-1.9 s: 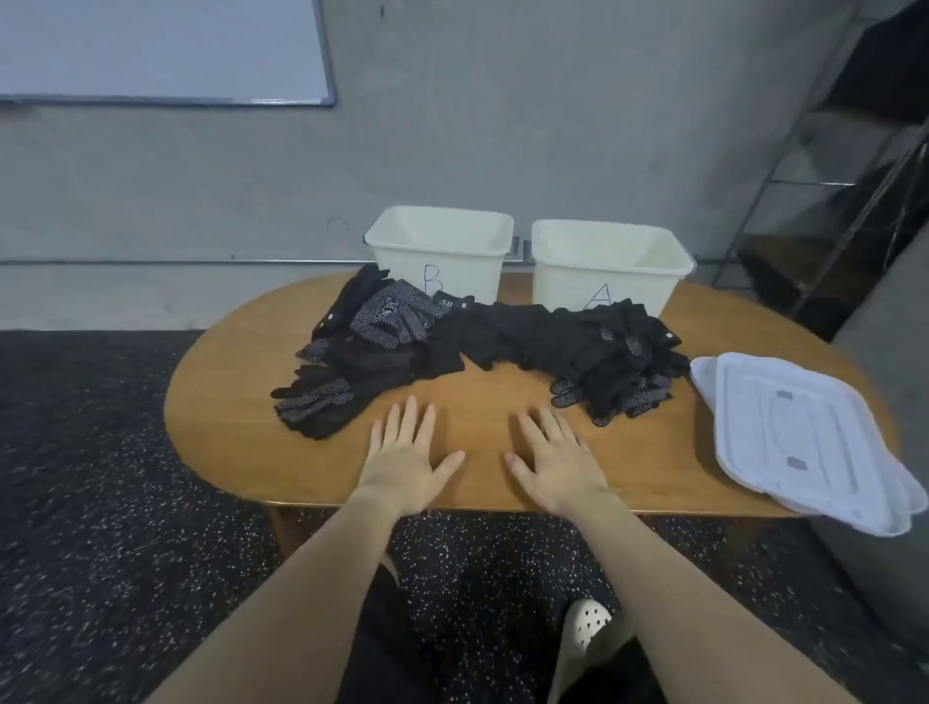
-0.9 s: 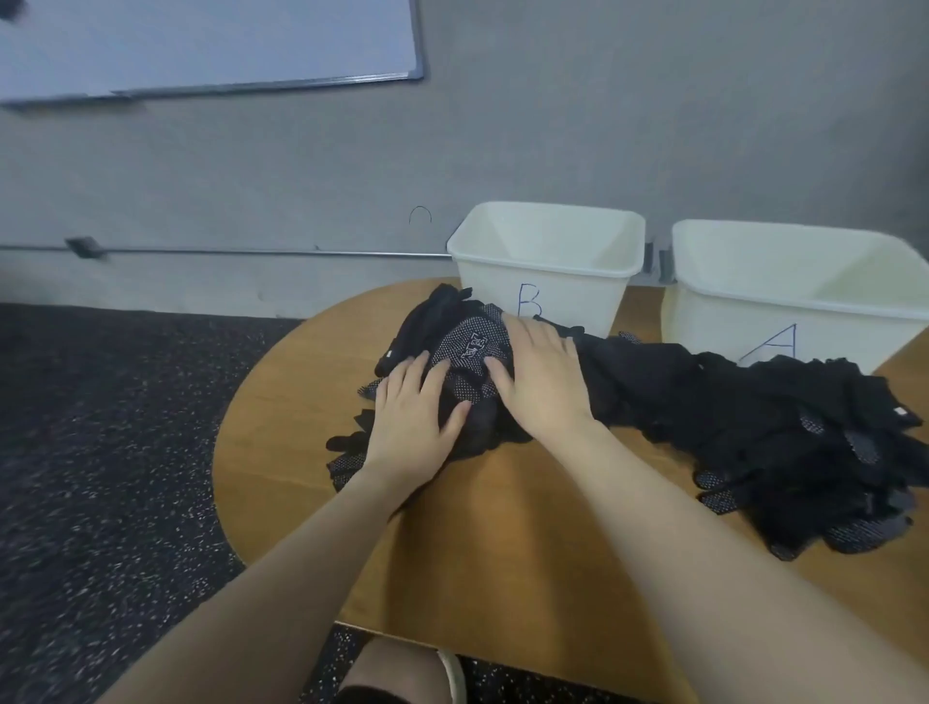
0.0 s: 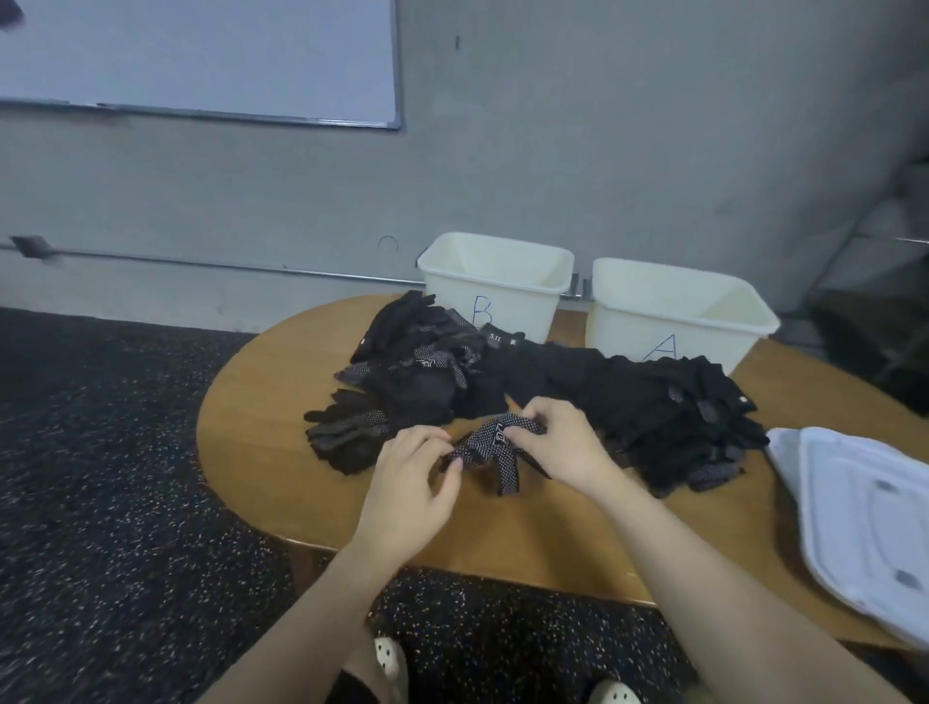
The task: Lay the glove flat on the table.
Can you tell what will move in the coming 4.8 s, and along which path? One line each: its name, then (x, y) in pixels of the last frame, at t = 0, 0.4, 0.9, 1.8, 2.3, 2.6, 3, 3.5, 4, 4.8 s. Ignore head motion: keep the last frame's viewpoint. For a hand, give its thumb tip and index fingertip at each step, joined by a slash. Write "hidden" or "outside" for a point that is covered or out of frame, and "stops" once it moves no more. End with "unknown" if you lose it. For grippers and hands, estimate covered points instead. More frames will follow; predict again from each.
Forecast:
black glove with white grip dots: (493, 443) (509, 495) (521, 469) (522, 499) (520, 501) (520, 517) (528, 509) (534, 508) stops
left hand: (456, 460)/(452, 459) (484, 480)/(479, 475) (489, 461)/(472, 458) (501, 478)/(492, 479) (507, 480)/(492, 453) (508, 486)/(502, 485) (499, 480)/(494, 477) (513, 482)/(509, 461) (536, 511)/(517, 450) (555, 529)/(527, 449)
right hand: (507, 430)/(524, 439) (526, 481)/(540, 490) (543, 452)/(544, 457) (532, 466)/(523, 476) (526, 468)/(516, 457) (532, 483)/(532, 478) (539, 466)/(552, 476) (562, 455)/(558, 441) (538, 487)/(536, 443) (583, 436)/(582, 419)

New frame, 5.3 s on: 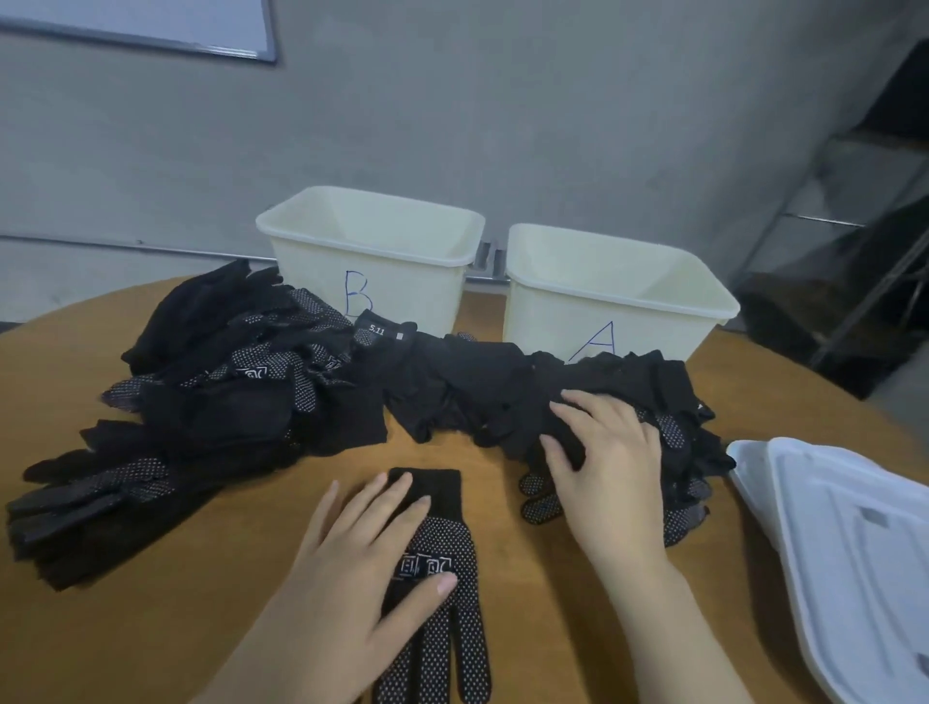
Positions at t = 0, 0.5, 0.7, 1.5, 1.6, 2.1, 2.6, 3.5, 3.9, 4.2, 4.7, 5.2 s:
black glove with white grip dots: (573, 414) (551, 440) (517, 473) (355, 499) (354, 503) (332, 513) (337, 514) (397, 580) (406, 561) (454, 548) (445, 587) (394, 606)
left hand: (448, 575)/(437, 476) (447, 548)/(451, 474) (452, 547)/(425, 443) (320, 484)/(343, 477) (307, 492)/(335, 480) (274, 502)/(277, 467) (263, 495)/(284, 479) (353, 539)/(373, 537) (345, 520)/(368, 519) (306, 510)/(321, 529) (436, 580)/(391, 448) (370, 508)/(386, 517)
right hand: (549, 443)/(556, 413) (550, 431)/(541, 420) (517, 450)/(501, 441) (464, 522)/(464, 481) (471, 519)/(472, 475) (428, 499)/(420, 497) (405, 502)/(396, 511) (423, 561)/(425, 536) (464, 509)/(458, 496) (520, 468)/(511, 449) (481, 489)/(468, 465) (465, 521)/(449, 460)

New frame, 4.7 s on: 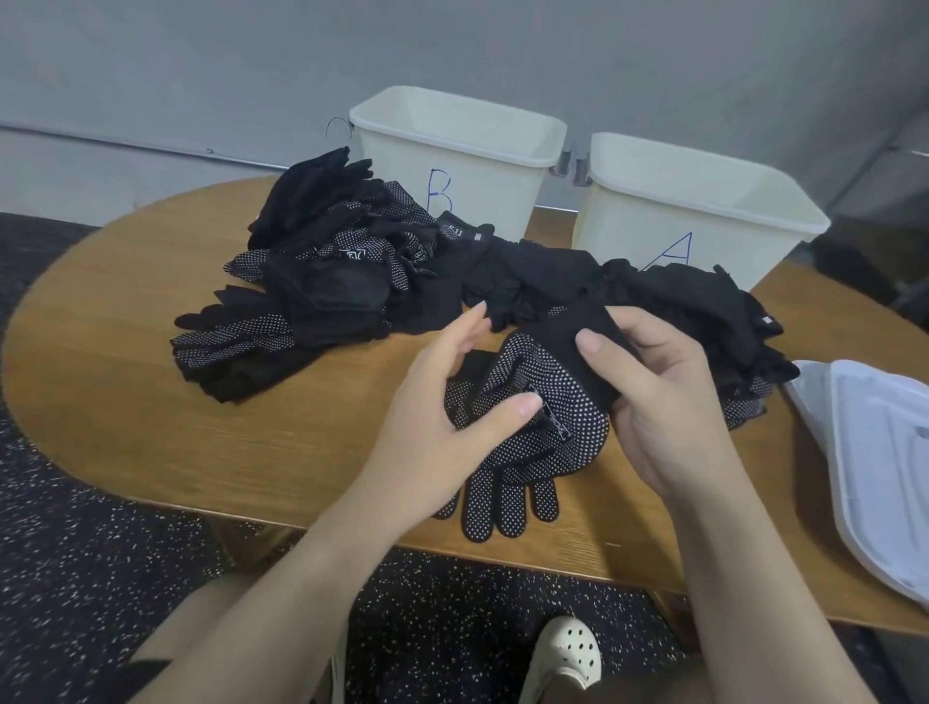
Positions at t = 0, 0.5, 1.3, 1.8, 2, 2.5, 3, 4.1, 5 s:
black glove with white grip dots: (544, 406) (511, 405) (467, 432) (470, 418) (470, 422) (473, 425) (469, 456) stops
black glove with white grip dots: (587, 332) (587, 332) (587, 332) (587, 332) (587, 332) (587, 332) (587, 332) (584, 348) (553, 324)
left hand: (536, 402)/(493, 306) (484, 342)/(500, 347) (413, 386)/(418, 404) (423, 366)/(417, 379) (421, 374)/(406, 391) (451, 384)/(458, 371) (447, 404)/(452, 354) (497, 446)/(481, 361) (505, 405)/(484, 332)
right hand: (576, 338)/(568, 315) (575, 344)/(556, 306) (484, 362)/(528, 390) (490, 352)/(503, 363) (488, 355)/(498, 362) (502, 360)/(497, 348) (470, 420)/(469, 366) (573, 365)/(578, 332) (563, 297)/(570, 283)

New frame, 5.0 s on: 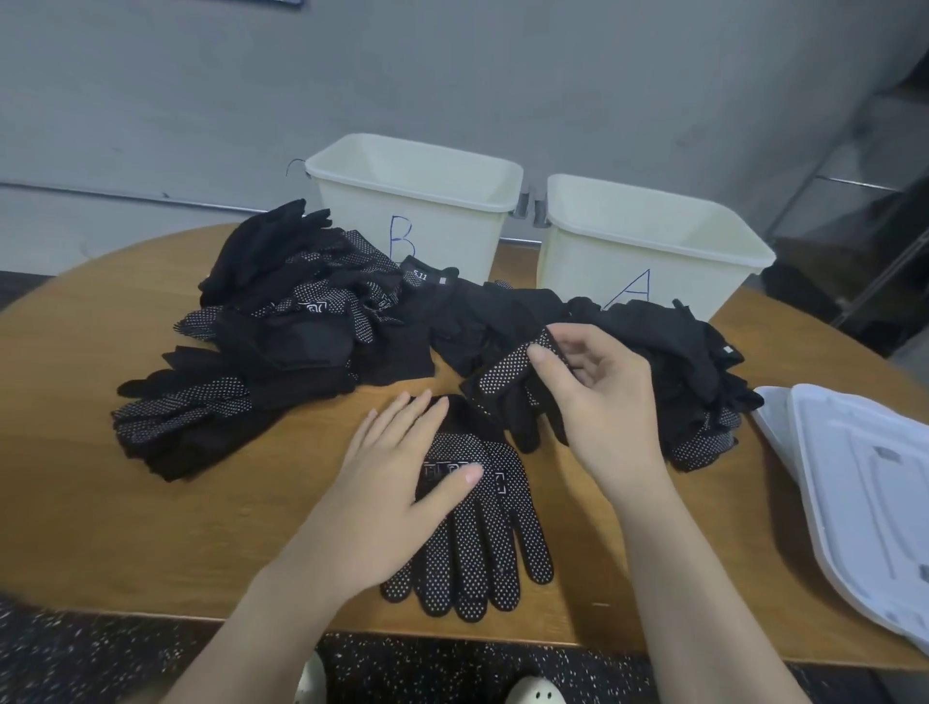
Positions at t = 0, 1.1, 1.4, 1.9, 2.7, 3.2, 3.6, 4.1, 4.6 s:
black glove with white grip dots: (523, 380) (323, 449) (356, 431) (380, 416) (421, 427) (408, 463) (444, 461) (436, 526) (426, 483)
left hand: (479, 464)/(453, 384) (275, 406)/(308, 443) (311, 413)/(340, 384) (298, 407)/(299, 409) (336, 421)/(331, 426) (367, 450)/(375, 439) (390, 442)/(383, 472) (373, 451)/(380, 447) (356, 430)/(356, 439)
right hand: (531, 347)/(536, 335) (346, 461)/(328, 374) (334, 430)/(322, 400) (432, 371)/(416, 389) (541, 368)/(530, 380) (383, 451)/(389, 445) (433, 422)/(463, 444) (470, 442)/(484, 486) (433, 400)/(443, 420)

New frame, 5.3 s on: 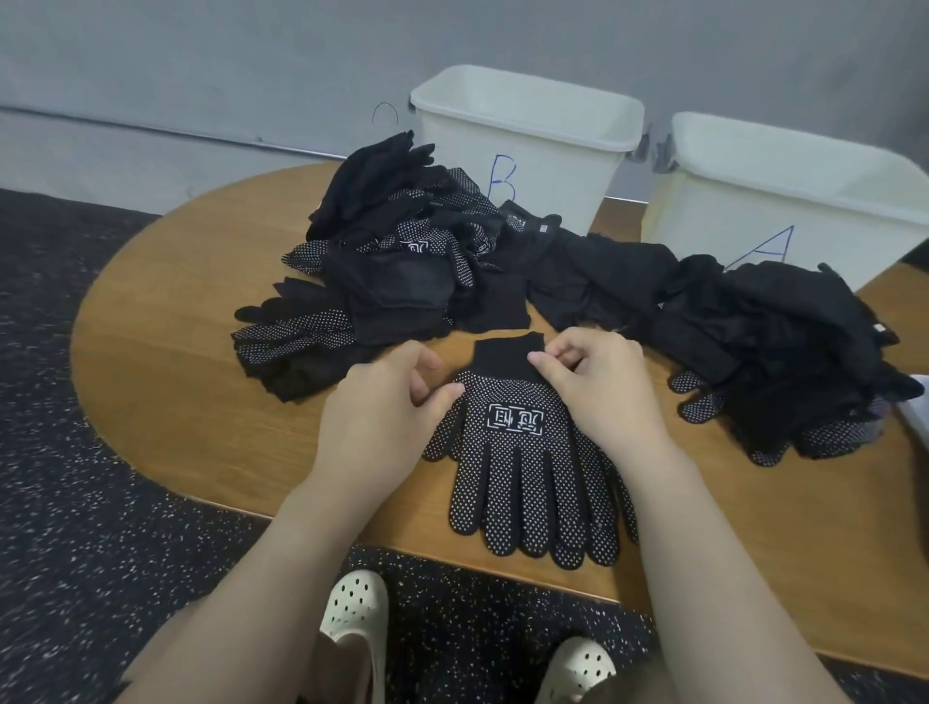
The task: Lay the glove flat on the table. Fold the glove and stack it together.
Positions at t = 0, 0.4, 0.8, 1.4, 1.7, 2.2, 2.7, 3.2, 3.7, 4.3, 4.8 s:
black 5.11 fingerless glove: hidden hidden (790, 301) (790, 301) (790, 301) (790, 301) (790, 301) (808, 298) (800, 306) (589, 358) (496, 361)
black 5.11 fingerless glove: hidden hidden hidden hidden hidden hidden hidden (877, 326) (885, 355) (657, 454) (610, 484)
left hand: (462, 379)/(441, 364) (486, 397)/(480, 373) (522, 420)/(521, 356) (549, 513)/(513, 370) (547, 483)/(509, 368) (577, 433)/(565, 367) (596, 431)/(582, 362) (602, 436)/(585, 365) (567, 435)/(555, 369) (615, 398)/(596, 315) (469, 329)/(479, 345)
right hand: (530, 351)/(541, 366) (547, 356)/(536, 351) (525, 390)/(516, 342) (550, 397)/(542, 345) (549, 399)/(544, 350) (694, 360)/(688, 319) (795, 349)/(823, 312) (860, 344)/(856, 325) (913, 320)/(901, 298) (665, 327)/(647, 316) (548, 414)/(543, 383)

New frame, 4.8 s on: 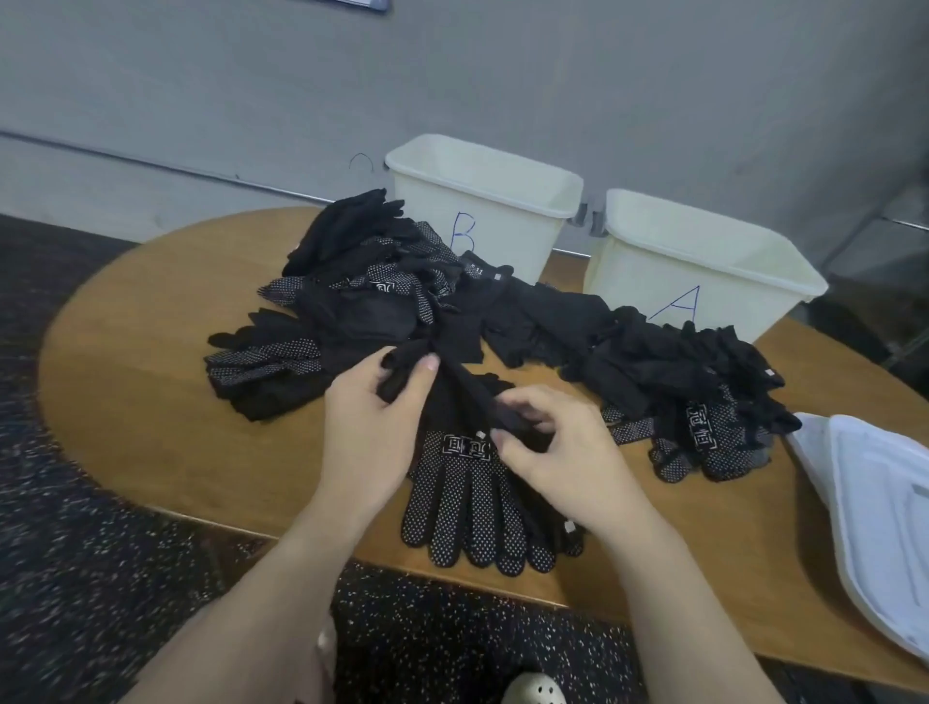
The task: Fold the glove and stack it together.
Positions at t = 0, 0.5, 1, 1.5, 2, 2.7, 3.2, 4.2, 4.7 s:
black 5.11 fingerless glove: (450, 389) (433, 374) (496, 411) (614, 415) (670, 447) (667, 521) (615, 520) (605, 521) (605, 521)
black 5.11 fingerless glove: (544, 501) (544, 501) (544, 501) (544, 501) (544, 501) (544, 501) (544, 501) (525, 463) (517, 462)
left hand: (425, 360)/(434, 373) (393, 343)/(407, 337) (452, 368)/(461, 367) (508, 398)/(519, 387) (689, 524)/(666, 426) (629, 481)/(597, 502) (571, 480)/(562, 477) (530, 524)/(517, 442) (474, 483)/(493, 429)
right hand: (492, 436)/(489, 409) (474, 422)/(464, 389) (605, 391)/(546, 379) (675, 420)/(655, 393) (752, 430)/(681, 412) (676, 467)/(662, 465) (636, 474)/(669, 449) (597, 487)/(612, 431) (531, 491)/(528, 447)

